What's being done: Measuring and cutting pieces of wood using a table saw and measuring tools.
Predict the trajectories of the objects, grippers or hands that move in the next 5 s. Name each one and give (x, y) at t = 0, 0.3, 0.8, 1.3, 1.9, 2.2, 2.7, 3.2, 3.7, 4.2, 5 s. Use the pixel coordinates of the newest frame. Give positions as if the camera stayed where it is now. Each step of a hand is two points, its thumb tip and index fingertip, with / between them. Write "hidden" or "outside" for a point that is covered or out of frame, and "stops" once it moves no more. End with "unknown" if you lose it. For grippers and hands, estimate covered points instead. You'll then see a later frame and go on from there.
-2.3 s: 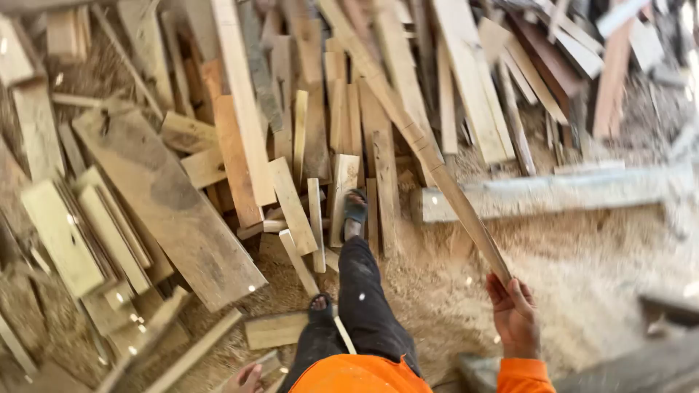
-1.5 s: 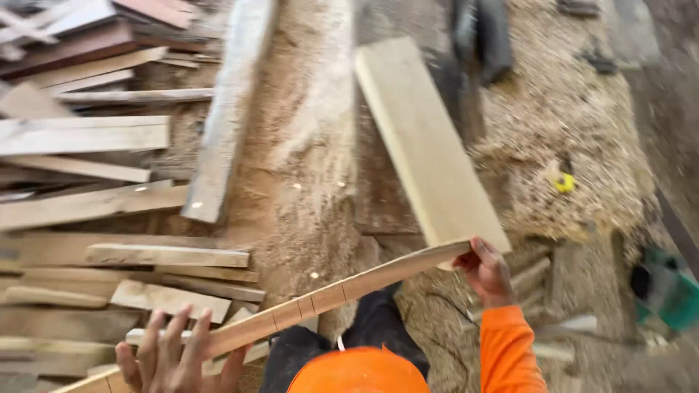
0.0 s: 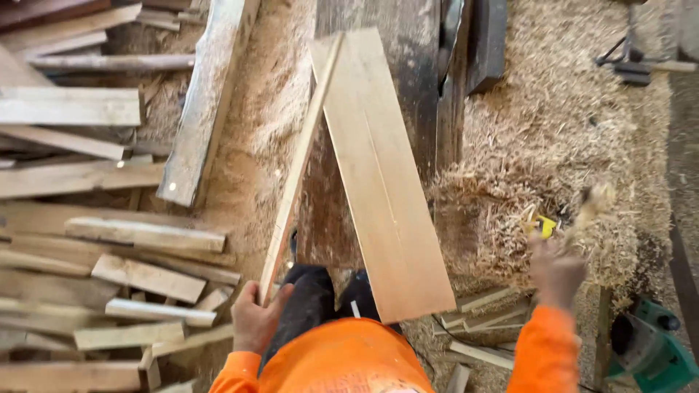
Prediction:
long thin wooden strip with pencil marks: (286, 213) (324, 176) (341, 207) (319, 234) (404, 272) (431, 296) (405, 259) (410, 243) stops
thick pale wooden plank: (380, 175) (392, 180) (385, 161) (389, 182) (394, 190) (423, 189) stops
metal try square with black handle: (584, 213) (469, 293) (405, 267) (404, 291) (452, 314) (446, 314) (556, 383) (504, 318) (494, 310) (492, 309) (489, 305)
left hand: (287, 288)/(268, 300) (305, 228)/(300, 241) (312, 256)/(308, 263) (314, 276)/(314, 289) (374, 335)/(362, 330) (403, 350)/(379, 334) (393, 312)/(374, 304) (408, 282)/(402, 275) (405, 278)/(398, 271) stops
right hand: (539, 234)/(542, 255) (449, 293)/(465, 309) (379, 283)/(395, 288) (385, 311)/(393, 311) (426, 327)/(420, 330) (424, 332)/(425, 327) (566, 380)/(557, 375) (503, 304)/(500, 311) (496, 298)/(492, 308) (493, 297)/(490, 309) (492, 295)/(490, 303)

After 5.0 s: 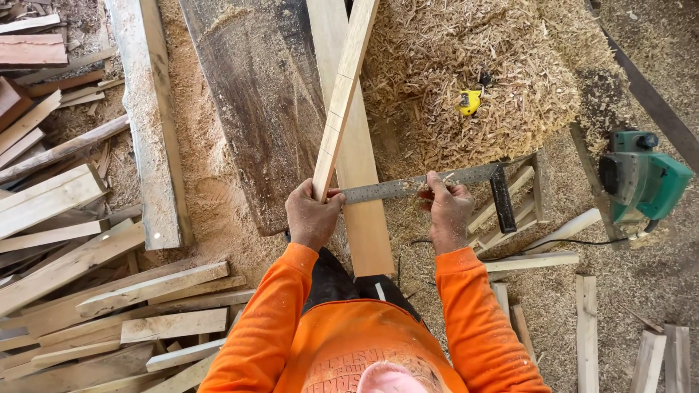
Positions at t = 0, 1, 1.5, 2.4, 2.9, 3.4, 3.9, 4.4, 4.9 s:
long thin wooden strip with pencil marks: (325, 164) (276, 209) (266, 201) (284, 192) (284, 189) (278, 188) stops
metal try square with black handle: (431, 182) (516, 248) (508, 245) (417, 232) (415, 215) (411, 211) (404, 206) (401, 195) (401, 193)
left hand: (341, 197)/(333, 195) (273, 246)/(255, 249) (253, 220)/(237, 203) (279, 205)/(277, 184) (284, 201)/(281, 182) (297, 203)/(294, 179) (298, 200)/(291, 184) stops
right hand: (434, 174)/(439, 183) (497, 250)/(498, 241) (496, 244)/(499, 239) (423, 232)/(424, 234) (418, 212)/(419, 216) (414, 208)/(416, 216) (409, 203)/(412, 213) (405, 191)/(406, 199) (403, 189)/(404, 200)

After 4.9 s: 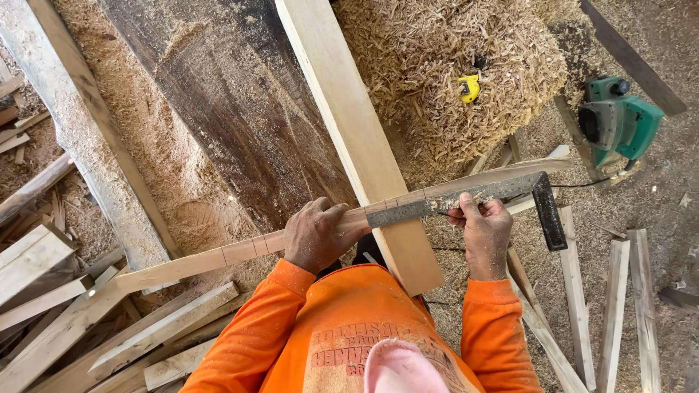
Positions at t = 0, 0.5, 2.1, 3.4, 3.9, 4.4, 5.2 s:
long thin wooden strip with pencil marks: (341, 224) (341, 222) (336, 245) (451, 39) stops
thick pale wooden plank: (353, 140) (353, 140) (353, 140) (367, 167) (334, 175) (315, 169) (300, 190)
metal try square with black handle: (464, 199) (462, 196) (485, 102) (479, 92) stops
left hand: (368, 230)/(347, 215) (367, 227)/(347, 213) (364, 332)/(339, 327) (451, 273)/(376, 252) (387, 278)/(329, 256) (336, 265)/(348, 266) (318, 275)/(345, 270)
right hand: (466, 194)/(468, 205) (465, 192)/(467, 203) (506, 88)/(511, 65) (516, 120)/(532, 99) (419, 263)/(423, 235) (402, 271)/(396, 260) (384, 320)/(392, 251)

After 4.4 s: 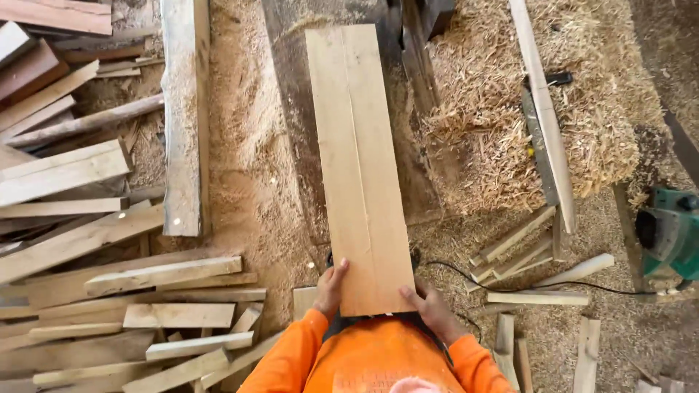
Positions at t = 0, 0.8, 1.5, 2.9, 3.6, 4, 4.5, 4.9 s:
long thin wooden strip with pencil marks: (543, 104) (543, 104) (543, 104) (543, 104) (543, 104) (543, 104) (506, 101) (507, 117)
thick pale wooden plank: (358, 169) (339, 176) (344, 169) (274, 13) outside stops
metal try square with black handle: (535, 133) (535, 133) (535, 133) (503, 158) (461, 121) (338, 100) (297, 54) (285, 52)
left hand: (343, 261)/(353, 271) (323, 263)/(348, 275) (350, 208)/(304, 185) (310, 91)/(264, 50) (416, 135)/(412, 100) (339, 112)/(336, 108) (304, 67)/(286, 55) (286, 58)/(277, 53)
right hand: (403, 290)/(401, 281) (372, 312)/(404, 252) (416, 258)/(414, 258) (493, 187)/(510, 178) (429, 136)/(430, 143) (500, 73)/(500, 77) (479, 112)/(519, 89) (524, 78)/(536, 81)

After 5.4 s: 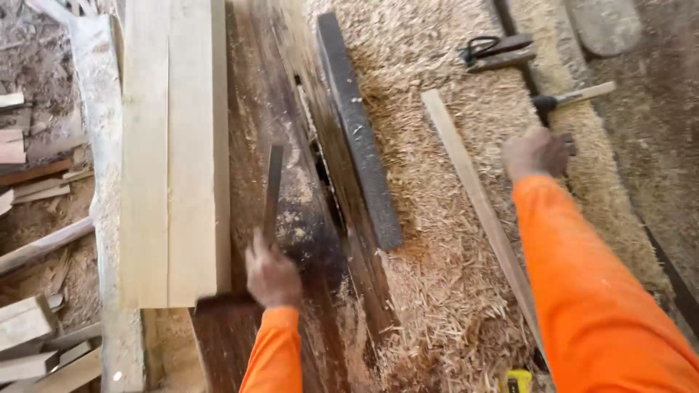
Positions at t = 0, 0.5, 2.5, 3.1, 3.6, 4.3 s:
metal try square with black handle: (270, 235) (276, 225) (268, 214) (268, 206) (269, 208) (260, 228)
dark wooden saw fence bar: (358, 129) (358, 129) (358, 129) (358, 129) (346, 138) (353, 167)
black metal clamp: (555, 147) (539, 161) (507, 149) stops
left hand: (277, 243)/(258, 226) (277, 229)/(259, 211) (275, 225)/(258, 207) (274, 223)/(257, 206) (269, 218)/(255, 202) (261, 243)/(255, 238)
right hand: (518, 140)/(532, 140) (525, 151)/(536, 162) outside (396, 26)/(385, 18) (366, 236)/(380, 199) (355, 229)/(364, 214)

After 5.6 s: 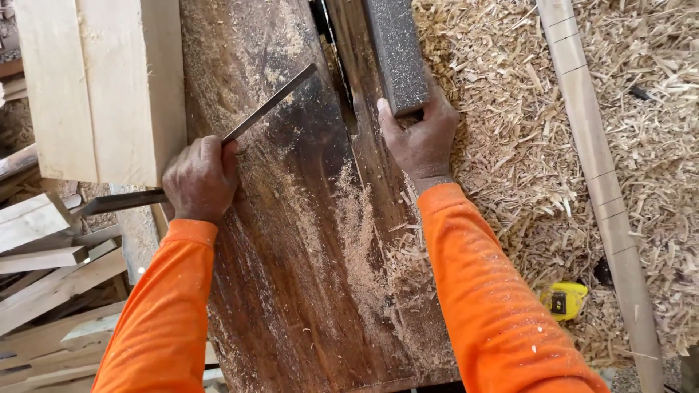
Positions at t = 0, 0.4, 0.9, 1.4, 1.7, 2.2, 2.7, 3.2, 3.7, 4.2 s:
metal try square with black handle: (224, 142) (238, 156) (268, 116) (270, 114) (268, 114) (271, 111) (301, 197) (292, 197) stops
dark wooden saw fence bar: (395, 46) (393, 52) (396, 65) (395, 68) (396, 70) (399, 67) outside outside outside outside
left hand: (231, 145)/(218, 154) (252, 155)/(232, 167) (276, 115)/(254, 125) (276, 115)/(256, 126) (277, 114)/(256, 125) (279, 111)/(257, 122) (343, 193)/(319, 168) (440, 108)/(388, 73) (446, 135)/(399, 87) (448, 121)/(391, 81)
right hand: (381, 101)/(404, 62) (379, 103)/(403, 64) (379, 102)/(403, 64) (374, 104)/(402, 64) (378, 103)/(404, 62) (380, 100)/(403, 62) (425, 87)/(419, 49) outside outside outside

